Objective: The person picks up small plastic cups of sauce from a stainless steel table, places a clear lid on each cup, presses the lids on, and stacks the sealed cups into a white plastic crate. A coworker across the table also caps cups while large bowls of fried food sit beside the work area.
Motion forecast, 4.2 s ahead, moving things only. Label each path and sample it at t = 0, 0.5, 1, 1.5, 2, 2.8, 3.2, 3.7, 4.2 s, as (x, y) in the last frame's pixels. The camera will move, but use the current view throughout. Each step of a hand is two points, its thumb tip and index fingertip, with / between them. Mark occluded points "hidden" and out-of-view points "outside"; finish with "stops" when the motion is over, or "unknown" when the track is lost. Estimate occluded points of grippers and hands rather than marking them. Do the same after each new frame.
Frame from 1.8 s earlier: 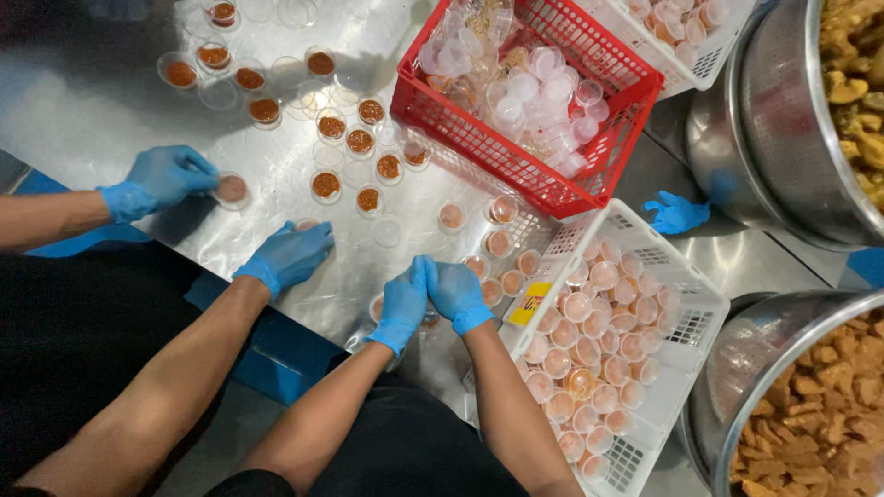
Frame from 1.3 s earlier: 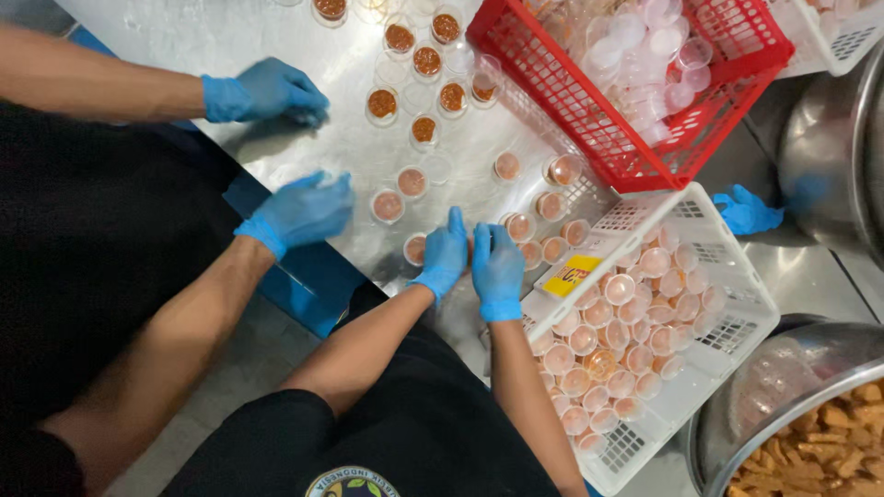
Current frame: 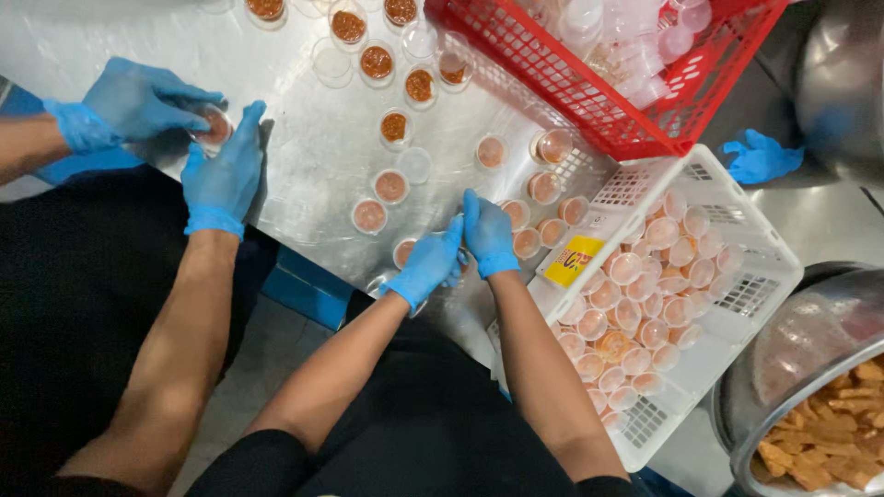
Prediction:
small plastic sauce cup: (394, 127) (394, 127) (418, 140) (422, 137) hidden hidden hidden (457, 272) hidden
clear round plastic lid: (414, 166) (414, 166) (447, 148) (422, 137) hidden hidden hidden hidden hidden
left hand: (459, 220)/(461, 247) (383, 117)/(372, 88) (415, 113)/(407, 114) (421, 119)/(416, 116) (444, 165)/(434, 165) (437, 223)/(424, 224) (395, 241)/(406, 258) (396, 304)/(383, 272) (413, 272)/(422, 242)
right hand: (466, 187)/(466, 202) (415, 144)/(441, 143) (438, 132)/(454, 115) (454, 124)/(453, 123) (451, 163)/(455, 164) (432, 231)/(440, 246) (404, 265)/(419, 264) (457, 284)/(460, 259) (444, 271)/(446, 262)

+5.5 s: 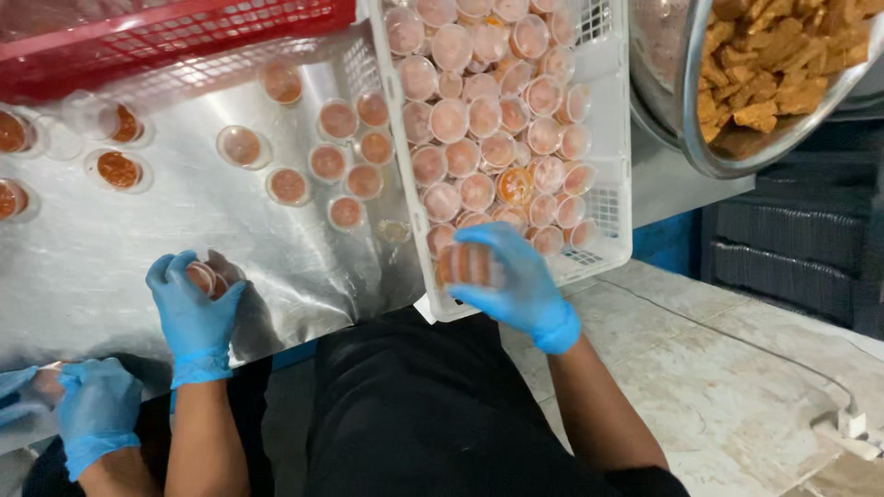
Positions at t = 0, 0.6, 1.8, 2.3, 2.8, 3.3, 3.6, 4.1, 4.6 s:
lidded sauce cup: (204, 280) (286, 310) (337, 339) (347, 275) (486, 143) hidden hidden hidden hidden
lidded sauce cup: (211, 283) (292, 308) (339, 333) (359, 264) (502, 134) (448, 154) (490, 132) (493, 98) (476, 118)
left hand: (237, 286)/(192, 259) (310, 309)/(276, 296) (362, 325)/(318, 325) (399, 259)/(358, 248) (548, 132)/(534, 82) (508, 134)/(474, 95) (538, 124)/(519, 78) (556, 86)/(528, 43) (538, 104)/(512, 61)
right hand: (454, 290)/(464, 236) (460, 106)/(471, 53) outside (461, 4)/outside (524, 131)/(495, 111) (495, 33)/outside (540, 39)/(531, 44) (560, 56)/(549, 40) (530, 42)/(521, 27)

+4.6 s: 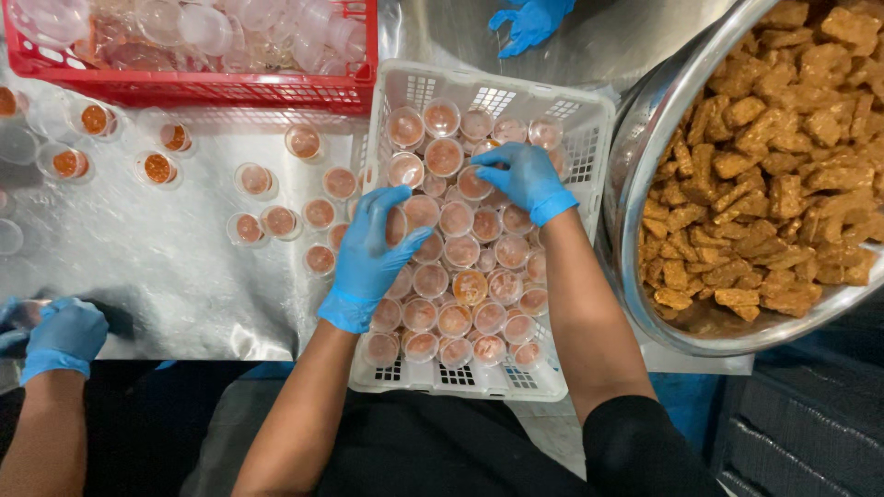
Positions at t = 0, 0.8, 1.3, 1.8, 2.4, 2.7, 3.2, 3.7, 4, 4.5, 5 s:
lidded sauce cup: (395, 225) (449, 234) hidden hidden hidden hidden hidden hidden hidden hidden hidden
lidded sauce cup: (280, 221) (280, 221) (280, 221) (280, 221) (280, 221) (280, 221) (284, 212) (356, 218) (412, 222) (535, 195) hidden
lidded sauce cup: (247, 228) (247, 228) (247, 228) (247, 228) (247, 228) (247, 228) (247, 228) (333, 226) (403, 224) (535, 196) hidden
lidded sauce cup: hidden hidden hidden hidden (185, 286) (185, 286) (163, 284) (141, 302) (180, 289) (442, 214) (536, 163)
left hand: (428, 232)/(404, 192) (471, 245)/(462, 203) (501, 235)/(500, 180) (486, 272)/(488, 228) (473, 291)/(475, 243) (289, 322)/(271, 298) (199, 294)/(143, 261) (173, 309)/(133, 275) (204, 304)/(168, 264) (434, 238)/(447, 185) (529, 184)/(548, 147)
right hand: (476, 176)/(474, 162) (509, 184)/(522, 185) (515, 199)/(520, 195) (516, 191)/(517, 171) (521, 182)/(524, 163) (376, 223)/(375, 207) (246, 233)/(233, 203) (199, 257)/(187, 237) (362, 240)/(382, 202) (516, 206)/(552, 177) (554, 170)/(570, 125)

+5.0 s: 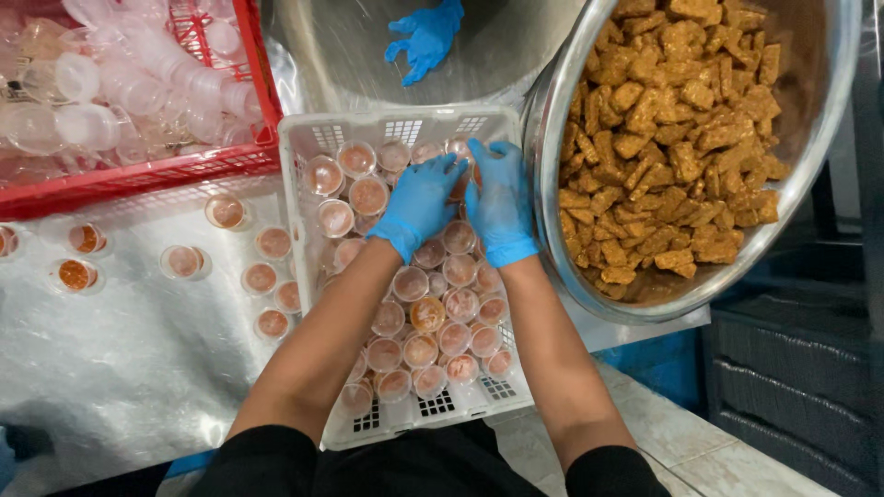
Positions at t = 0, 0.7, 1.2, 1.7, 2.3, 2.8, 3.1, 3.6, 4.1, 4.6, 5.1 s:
lidded sauce cup: hidden (152, 340) (152, 340) (151, 338) (185, 298) (405, 157) (381, 141) hidden hidden hidden hidden
lidded sauce cup: (272, 324) (272, 324) (235, 325) (196, 325) (230, 297) (408, 164) (444, 154) (453, 152) hidden hidden hidden
lidded sauce cup: (260, 277) (260, 277) (260, 275) (209, 290) (419, 176) hidden hidden hidden hidden hidden hidden
left hand: (458, 201)/(466, 163) (197, 360)/(180, 341) (262, 343)/(241, 312) (167, 339)/(134, 316) (216, 306)/(161, 276) (429, 169)/(399, 124) (400, 156)/(380, 107) (400, 168)/(397, 137) (242, 248)/(234, 228) (177, 291)/(126, 256) (173, 284)/(121, 258)
right hand: (476, 183)/(478, 140) (462, 174)/(455, 151) (228, 300)/(217, 282) (148, 320)/(135, 296) (385, 196)/(386, 149) (420, 191)/(422, 141) (454, 153)/(467, 132) (442, 140)/(452, 130) (320, 227)/(316, 217) (215, 235)/(217, 231) (435, 145)/(439, 114)

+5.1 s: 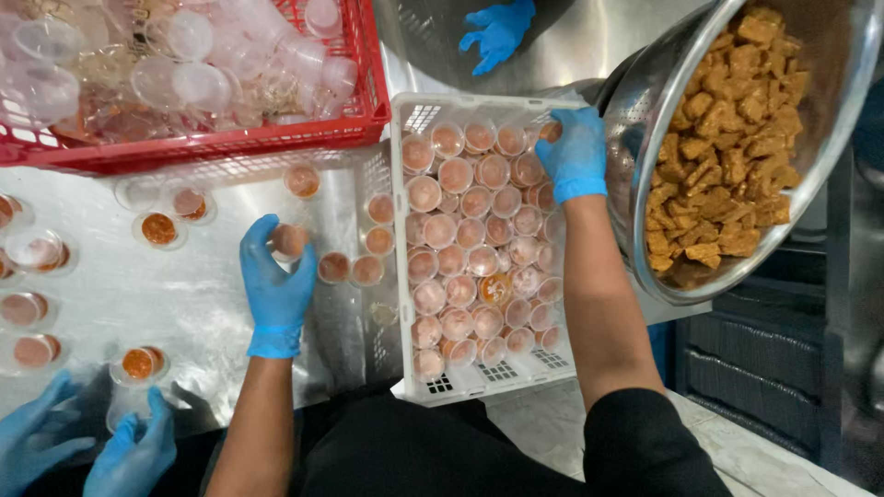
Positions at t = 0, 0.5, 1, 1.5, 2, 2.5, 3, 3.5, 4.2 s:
lidded sauce cup: (287, 242) (394, 257) (429, 145) hidden hidden hidden hidden hidden hidden
lidded sauce cup: (333, 266) (333, 266) (333, 266) (333, 266) (324, 252) (290, 254) (416, 181) (468, 161) hidden
left hand: (308, 246)/(271, 218) (432, 269)/(420, 247) (413, 265)/(385, 229) (369, 281)/(347, 238) (331, 261)/(314, 237) (303, 271)/(264, 236) (423, 207)/(415, 158) (478, 179)/(475, 132) (335, 271)/(315, 248)
right hand: (541, 135)/(552, 108) (562, 141)/(575, 128) (451, 160)/(462, 137) (445, 119)/(448, 108) (340, 245)/(340, 242) (341, 281)/(344, 280) (482, 149)/(489, 141) (493, 160)/(486, 151) (532, 111)/(529, 113)

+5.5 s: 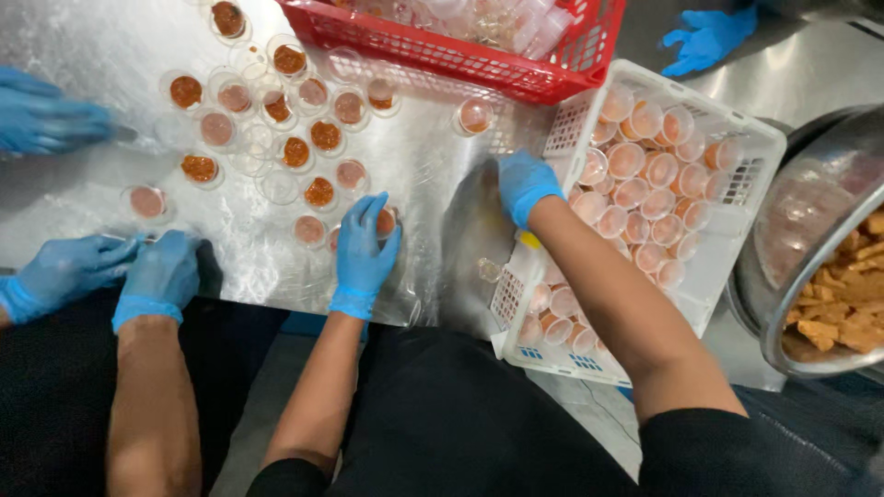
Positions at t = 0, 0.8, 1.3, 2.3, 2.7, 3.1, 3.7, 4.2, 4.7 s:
lidded sauce cup: (474, 116) (471, 129) (467, 125) (583, 205) hidden hidden hidden hidden hidden
left hand: (396, 229)/(383, 197) (500, 142)/(503, 97) (501, 129)/(507, 94) (628, 215)/(653, 174) (616, 198)/(629, 143) (648, 218)/(687, 156) (425, 324)/(411, 301) (373, 311)/(360, 293) (306, 191)/(307, 191)
right hand: (506, 186)/(507, 174) (706, 178)/(748, 149) (722, 173)/(770, 157) (636, 206)/(633, 182) (617, 143)/(629, 133) (629, 190)/(623, 175) (685, 156)/(699, 154) (393, 222)/(400, 210) (352, 275)/(335, 242)

